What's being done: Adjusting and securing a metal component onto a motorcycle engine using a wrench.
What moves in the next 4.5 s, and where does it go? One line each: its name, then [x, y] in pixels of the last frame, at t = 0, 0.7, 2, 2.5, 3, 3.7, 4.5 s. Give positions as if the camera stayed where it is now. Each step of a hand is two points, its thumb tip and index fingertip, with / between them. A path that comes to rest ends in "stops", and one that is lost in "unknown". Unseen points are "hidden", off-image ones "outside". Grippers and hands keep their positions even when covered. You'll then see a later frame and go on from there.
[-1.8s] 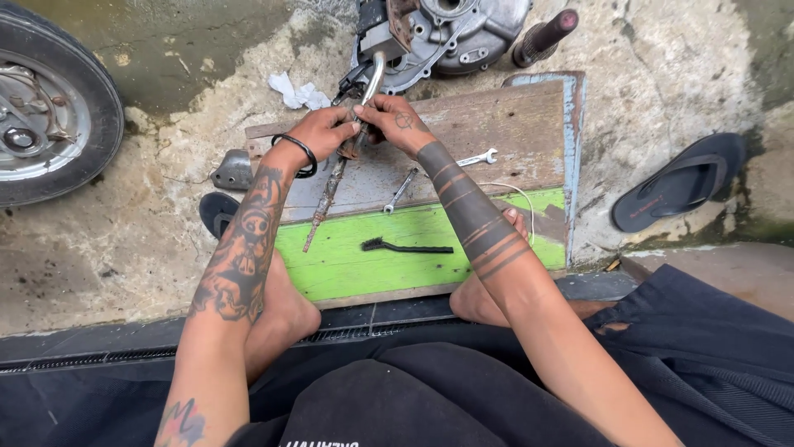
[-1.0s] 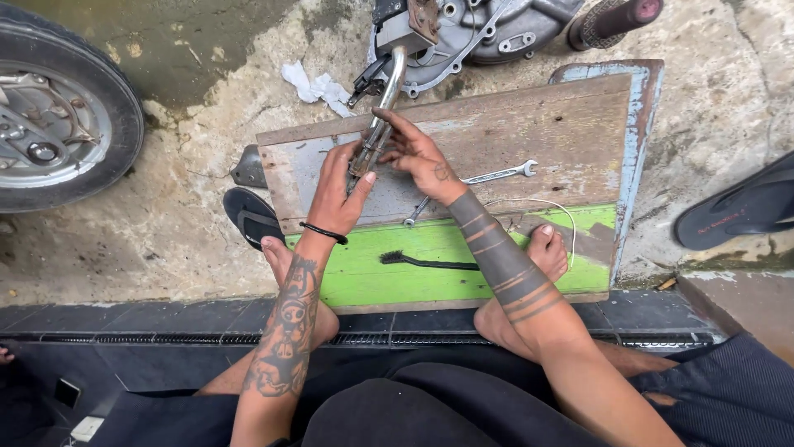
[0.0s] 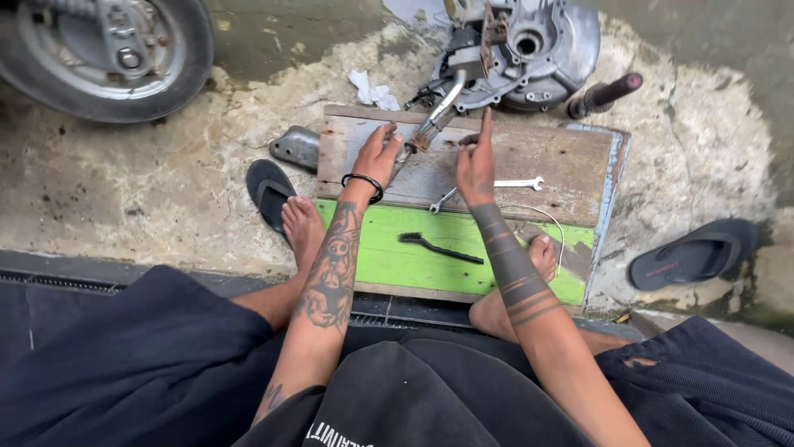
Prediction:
bent metal handlebar with rusty end: [423, 137] [445, 100] [429, 114] [429, 114] [438, 115] stops
left hand: [400, 135]/[396, 126] [392, 157]/[382, 139] [393, 168]/[394, 162] [393, 165]/[394, 161] [391, 151]/[389, 146] [381, 149]/[386, 148] [379, 146]/[385, 147]
right hand: [463, 149]/[486, 109] [468, 127]/[496, 78] [462, 140]/[462, 79] [456, 135]/[464, 79] [485, 119]/[499, 58] [483, 116]/[470, 69] [484, 109]/[478, 61]

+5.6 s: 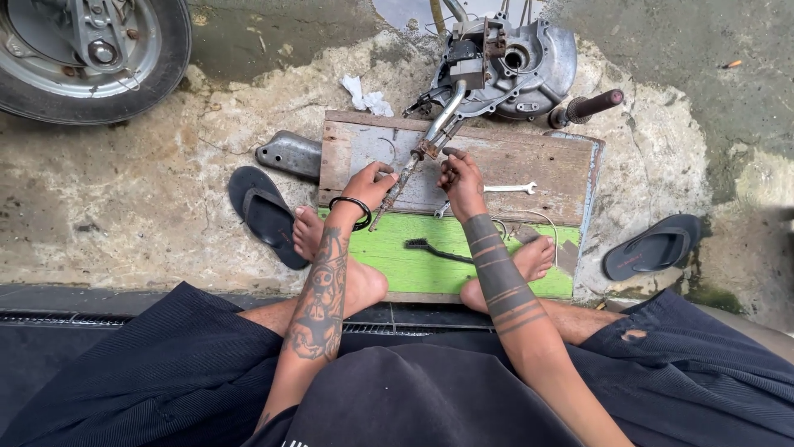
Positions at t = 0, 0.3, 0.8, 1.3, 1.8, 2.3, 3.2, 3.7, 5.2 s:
bent metal handlebar with rusty end: [427, 148] [426, 149] [428, 149] [429, 148] [429, 145] [431, 145] [427, 150] [418, 153] [417, 132]
black wire brush: [439, 252] [439, 252] [439, 252] [439, 252] [439, 252] [439, 252] [439, 252] [439, 252] [481, 183]
left hand: [395, 177]/[391, 175] [395, 179]/[391, 175] [397, 173]/[395, 168] [396, 176]/[393, 173] [400, 173]/[396, 171] [400, 172]/[397, 170] [407, 177]/[399, 168] [400, 193]/[380, 185] [380, 180]/[377, 183]
right hand: [453, 155]/[448, 150] [455, 156]/[451, 149] [452, 161]/[449, 153] [465, 126]/[454, 125] [447, 131]/[441, 128] [448, 127]/[443, 126] [465, 161]/[459, 146] [561, 190]/[562, 178] [483, 194]/[480, 189]

